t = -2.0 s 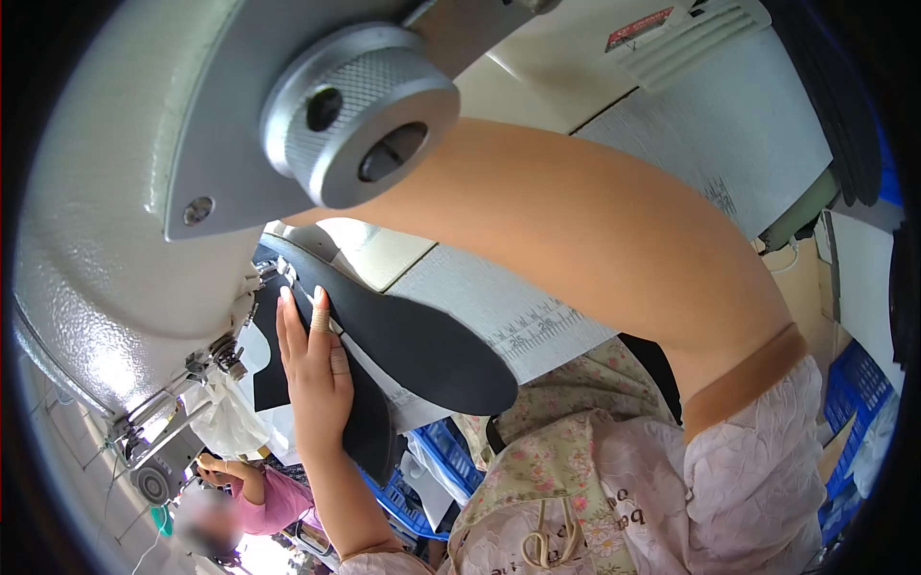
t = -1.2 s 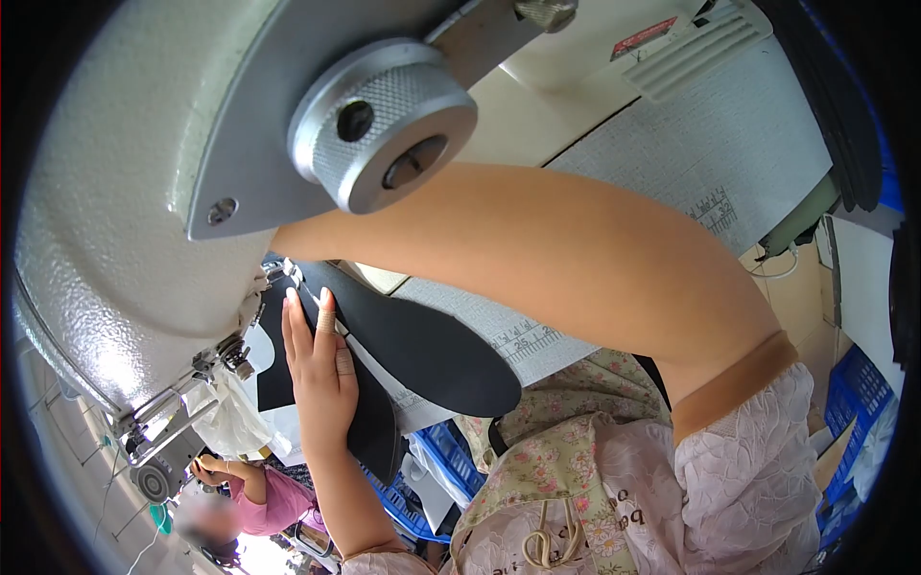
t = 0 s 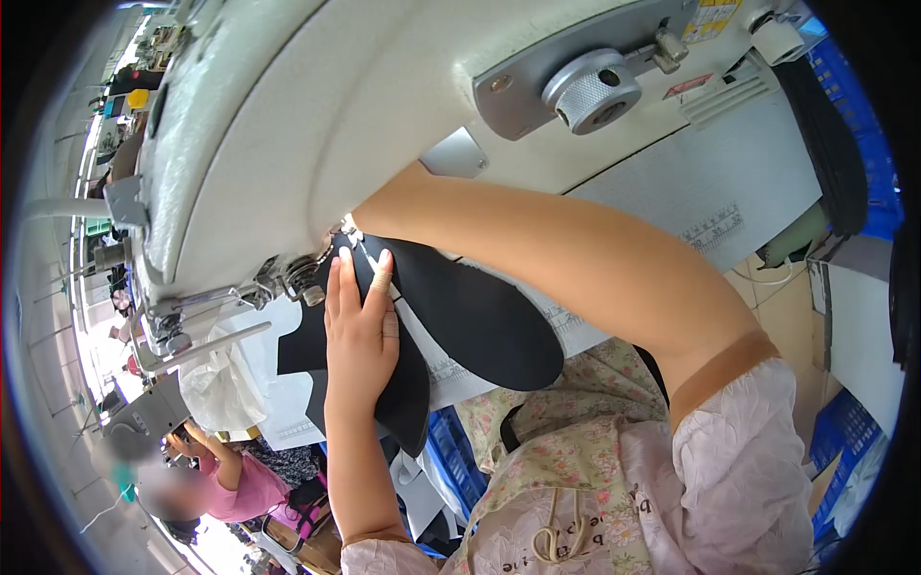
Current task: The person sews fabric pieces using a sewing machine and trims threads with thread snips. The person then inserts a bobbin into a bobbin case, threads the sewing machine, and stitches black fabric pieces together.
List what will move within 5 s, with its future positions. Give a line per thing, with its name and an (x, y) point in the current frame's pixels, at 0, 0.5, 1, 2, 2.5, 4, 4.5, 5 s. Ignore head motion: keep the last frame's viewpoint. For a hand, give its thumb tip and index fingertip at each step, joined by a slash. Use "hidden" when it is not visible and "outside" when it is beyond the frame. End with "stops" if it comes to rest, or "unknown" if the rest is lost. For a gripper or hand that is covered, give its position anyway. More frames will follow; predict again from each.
black sole-shaped fabric piece: (453, 302) (453, 302) (453, 302) (438, 304) (430, 295) (427, 259) (423, 253) (416, 243)
black jagged-edged fabric piece: (360, 352) (358, 365) (354, 369) (328, 361) (321, 355) (305, 353) (306, 342) (299, 331)
left hand: (378, 302)/(383, 256) (381, 305)/(385, 259) (380, 306)/(381, 261) (396, 336)/(362, 290) (388, 325)/(358, 283) (372, 403)/(370, 393) (373, 396)/(377, 383) (365, 385)/(373, 368)
right hand: (333, 192)/(326, 177) (384, 123)/(364, 103) (430, 157)/(405, 137) (420, 335)/(385, 299) (412, 319)/(375, 284) (467, 369)/(438, 349) (453, 360)/(432, 337) (444, 341)/(423, 317)

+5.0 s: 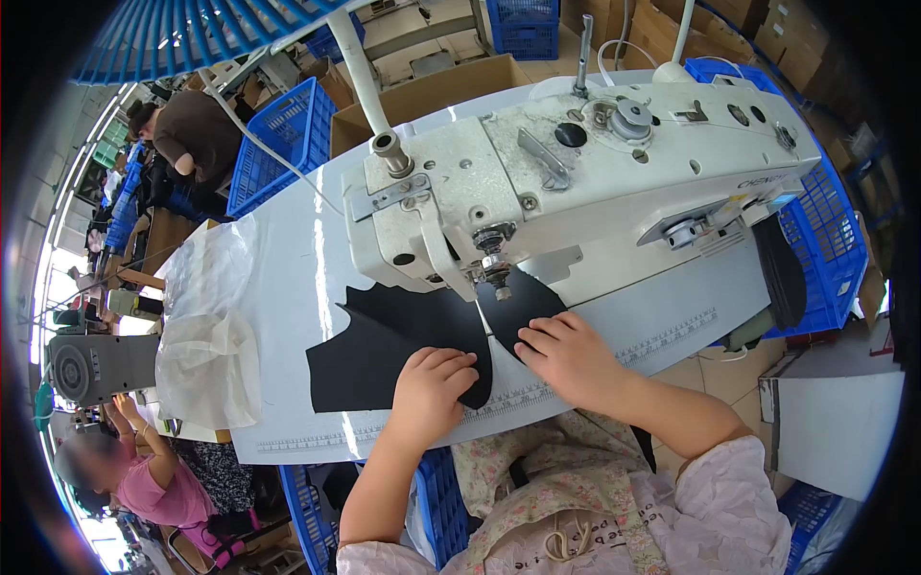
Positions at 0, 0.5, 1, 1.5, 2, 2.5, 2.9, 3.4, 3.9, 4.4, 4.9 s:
black sole-shaped fabric piece: (518, 296) (520, 283) (523, 271) (525, 265) (520, 269) (513, 270) (509, 270) hidden hidden hidden hidden
black jagged-edged fabric piece: (403, 333) (396, 323) (386, 313) (375, 305) (363, 297) (364, 297) (360, 295) (359, 293) (355, 290) (362, 295) (366, 300)
left hand: (451, 395)/(470, 379) (448, 377)/(469, 360) (445, 357)/(462, 344) (441, 340)/(458, 325) (433, 333)/(451, 320) (450, 330)/(459, 326) (451, 329)/(454, 328) (450, 326)/(455, 321) (454, 322)/(456, 316) (457, 325)/(462, 315) (465, 322)/(467, 308)
right hand: (540, 363)/(527, 345) (535, 345)/(519, 326) (525, 328)/(513, 309) (513, 317)/(501, 299) (525, 321)/(520, 316) (519, 315)/(519, 313) (510, 309)/(516, 309) (501, 304)/(503, 303) (510, 297)/(507, 287) (513, 292)/(513, 285) (508, 301)/(508, 293)

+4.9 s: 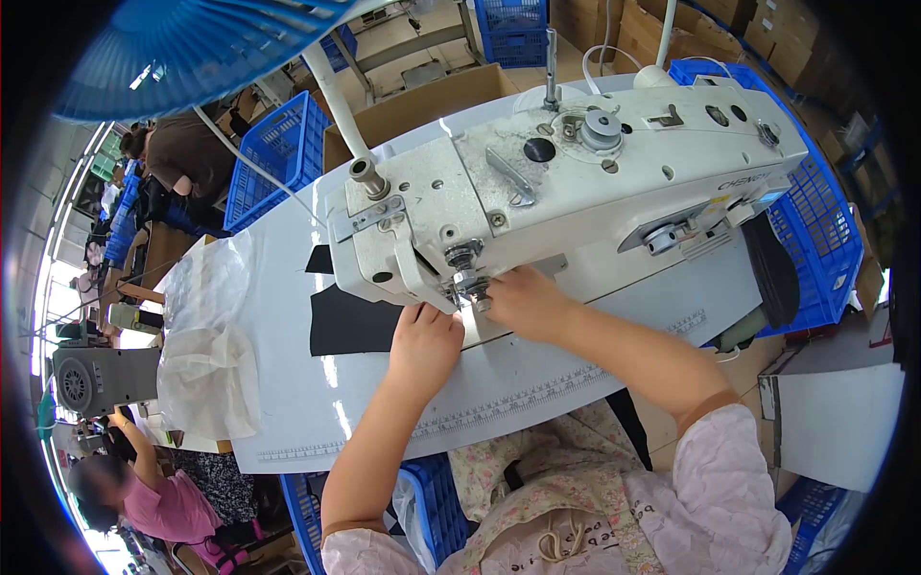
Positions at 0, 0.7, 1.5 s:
black jagged-edged fabric piece: (357, 313) (359, 314) (367, 333)
left hand: (453, 332)/(455, 318) (445, 328)/(447, 311) (440, 341)/(437, 335)
right hand: (495, 311)/(495, 303) (480, 320)/(480, 314) (513, 307)/(508, 298)

